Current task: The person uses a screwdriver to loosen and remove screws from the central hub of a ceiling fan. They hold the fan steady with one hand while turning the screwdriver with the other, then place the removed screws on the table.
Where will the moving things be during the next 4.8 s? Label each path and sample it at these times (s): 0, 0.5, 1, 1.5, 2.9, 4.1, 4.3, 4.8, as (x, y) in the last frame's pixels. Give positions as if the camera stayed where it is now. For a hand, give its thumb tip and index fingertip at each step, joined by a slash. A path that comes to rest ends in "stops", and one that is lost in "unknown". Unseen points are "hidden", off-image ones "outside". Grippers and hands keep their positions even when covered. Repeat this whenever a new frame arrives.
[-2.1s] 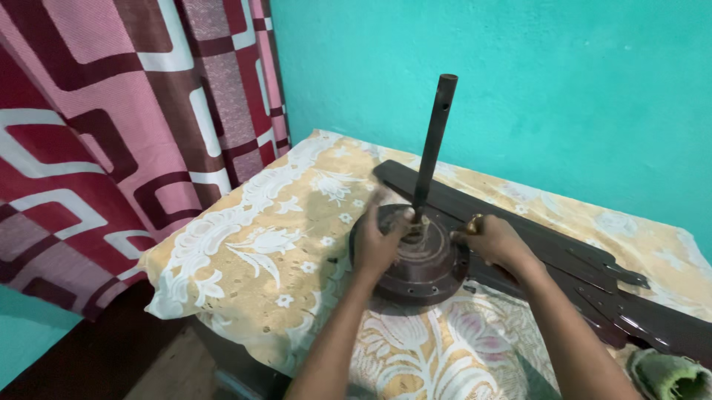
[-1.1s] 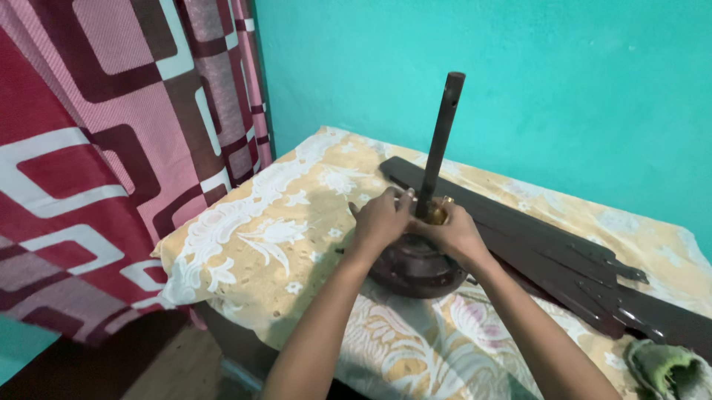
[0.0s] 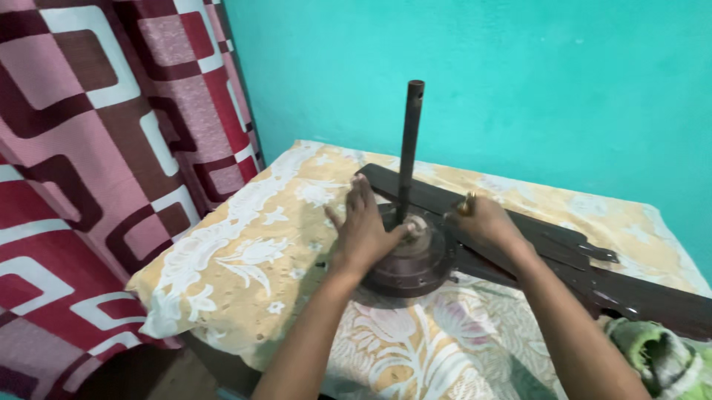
yellow-handled screwdriver: (468, 204) (463, 220) (469, 173) (469, 179) (467, 186) (459, 176) stops
left hand: (413, 225)/(362, 173) (412, 223)/(393, 229) (408, 219)/(387, 230) (410, 222)/(383, 222) (412, 221)/(387, 222) (404, 221)/(385, 231) (404, 220)/(384, 229) (405, 221)/(382, 222)
right hand: (446, 219)/(461, 223) (443, 232)/(444, 225) (477, 138)/(487, 114) (478, 133)/(490, 121) (474, 138)/(483, 129) (469, 121)/(474, 114) (462, 135)/(477, 121) (455, 130)/(471, 128)

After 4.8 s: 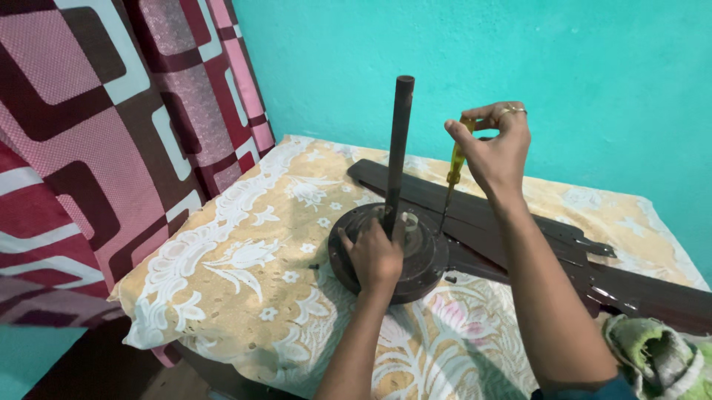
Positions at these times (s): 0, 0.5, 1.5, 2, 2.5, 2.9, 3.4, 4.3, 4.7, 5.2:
yellow-handled screwdriver: (454, 176) (458, 174) (471, 175) (457, 173) (463, 175) (466, 176) (464, 177) (468, 174) stops
left hand: (403, 219)/(378, 220) (403, 219)/(376, 217) (414, 232)/(382, 219) (415, 232)/(387, 222) (410, 231)/(385, 218) stops
right hand: (454, 126)/(470, 123) (454, 127)/(476, 126) (497, 134)/(512, 114) (471, 136)/(492, 108) (479, 134)/(502, 111) (479, 126)/(492, 115) (479, 125)/(497, 115) (468, 132)/(500, 119) (484, 128)/(513, 105) (470, 135)/(485, 109)

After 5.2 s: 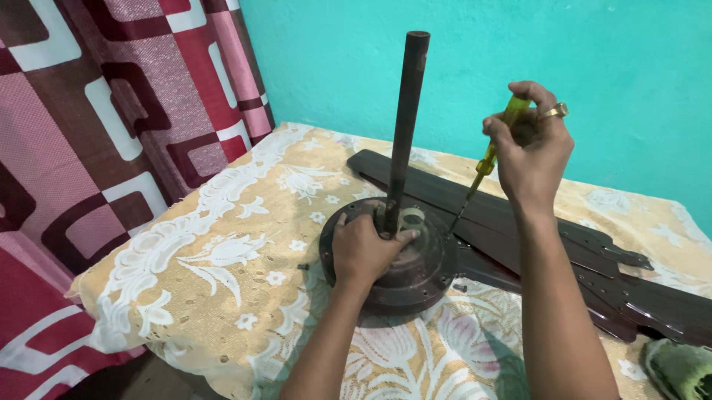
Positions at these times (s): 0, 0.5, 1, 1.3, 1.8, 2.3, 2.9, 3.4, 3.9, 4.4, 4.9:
yellow-handled screwdriver: (486, 164) (480, 165) (475, 167) (476, 164) (477, 165) (480, 168) (507, 149) (453, 205) (477, 212) (450, 208) (417, 200)
small dark screw: (449, 234) (449, 239) (450, 240) (451, 236) (451, 237) (450, 238) (451, 238) (448, 237) (477, 252) (473, 292) (473, 292)
left hand: (415, 235)/(386, 234) (415, 236)/(383, 215) (414, 238)/(383, 217) (414, 236)/(383, 215) (413, 236)/(384, 214) (416, 240)/(383, 233) (417, 238)/(384, 219) (420, 237)/(386, 224) (419, 237)/(385, 223) (414, 239)/(384, 228) (345, 195)/(352, 193)
right hand: (494, 121)/(514, 89) (492, 136)/(528, 79) (478, 121)/(501, 86) (492, 121)/(495, 80) (486, 133)/(533, 81) (496, 121)/(534, 74) (491, 128)/(502, 92) (451, 238)/(456, 224) (482, 246)/(480, 234) (433, 236)/(433, 212) (395, 219)/(402, 192)

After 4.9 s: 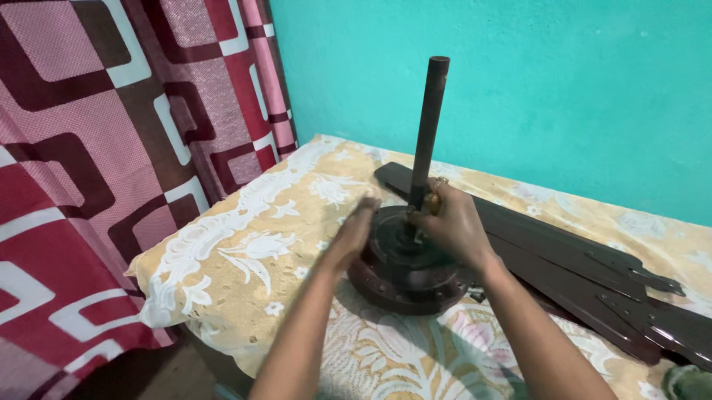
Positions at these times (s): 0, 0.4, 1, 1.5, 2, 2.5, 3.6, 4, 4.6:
yellow-handled screwdriver: (432, 201) (435, 200) (468, 217) (479, 209) (477, 210) (477, 212) (460, 199) (467, 201) (464, 210)
left hand: (366, 194)/(372, 193) (396, 219)/(386, 214) (422, 215)/(405, 223) (410, 211)/(400, 218) (413, 209)/(403, 217) (411, 211)/(402, 220) (414, 214)/(404, 224) (412, 213)/(404, 226) (412, 215)/(401, 221)
right hand: (411, 218)/(418, 193) (414, 220)/(415, 188) (473, 178)/(475, 154) (482, 172)/(491, 141) (485, 174)/(491, 145) (483, 176)/(489, 149) (455, 160)/(470, 121) (471, 155)/(478, 128) (459, 169)/(469, 135)

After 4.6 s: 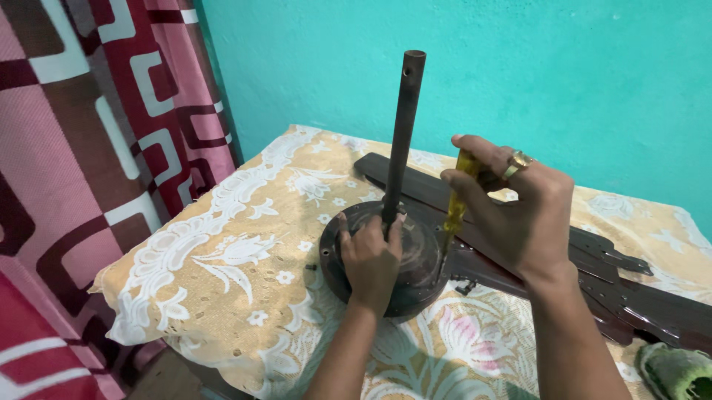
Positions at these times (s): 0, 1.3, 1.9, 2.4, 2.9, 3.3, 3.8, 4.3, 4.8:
yellow-handled screwdriver: (454, 218) (445, 202) (460, 197) (456, 193) (461, 195) (469, 193) (458, 192) (456, 187) (463, 199)
left hand: (399, 218)/(387, 224) (463, 205)/(446, 214) (470, 202)/(451, 184) (464, 200)/(449, 192) (468, 195)/(454, 190) (473, 197)/(470, 178) (455, 194)/(454, 189) (462, 202)/(449, 197) (461, 213)/(452, 197)
right hand: (447, 175)/(457, 139) (445, 162)/(448, 133) (449, 165)/(469, 127) (461, 163)/(475, 119) (467, 165)/(477, 130) (470, 162)/(489, 118) (458, 168)/(473, 119) (451, 170)/(469, 121) (457, 164)/(482, 113)

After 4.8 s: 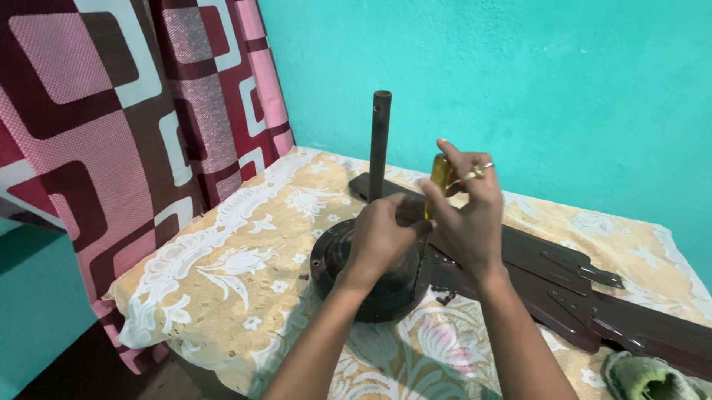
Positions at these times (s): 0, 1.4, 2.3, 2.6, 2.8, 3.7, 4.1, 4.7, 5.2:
yellow-handled screwdriver: (431, 211) (395, 186) (389, 187) (395, 194) (394, 192) (390, 210) (411, 188) (441, 223) (422, 246)
small dark screw: (416, 288) hidden (437, 284) (440, 293) stops
left hand: (430, 224)/(424, 210) (411, 192)/(408, 188) (406, 192)/(400, 181) (410, 195)/(404, 182) (409, 194)/(402, 181) (405, 217)/(404, 191) (397, 200)/(386, 166) (391, 181)/(387, 189) (395, 174)/(385, 194)
right hand: (424, 182)/(442, 139) (434, 188)/(433, 177) (443, 274)/(443, 272) (446, 277)/(447, 274) (426, 315)/(422, 314) (442, 277)/(434, 266) (414, 219)/(407, 212) (431, 209)/(423, 208) (421, 225)/(415, 212)

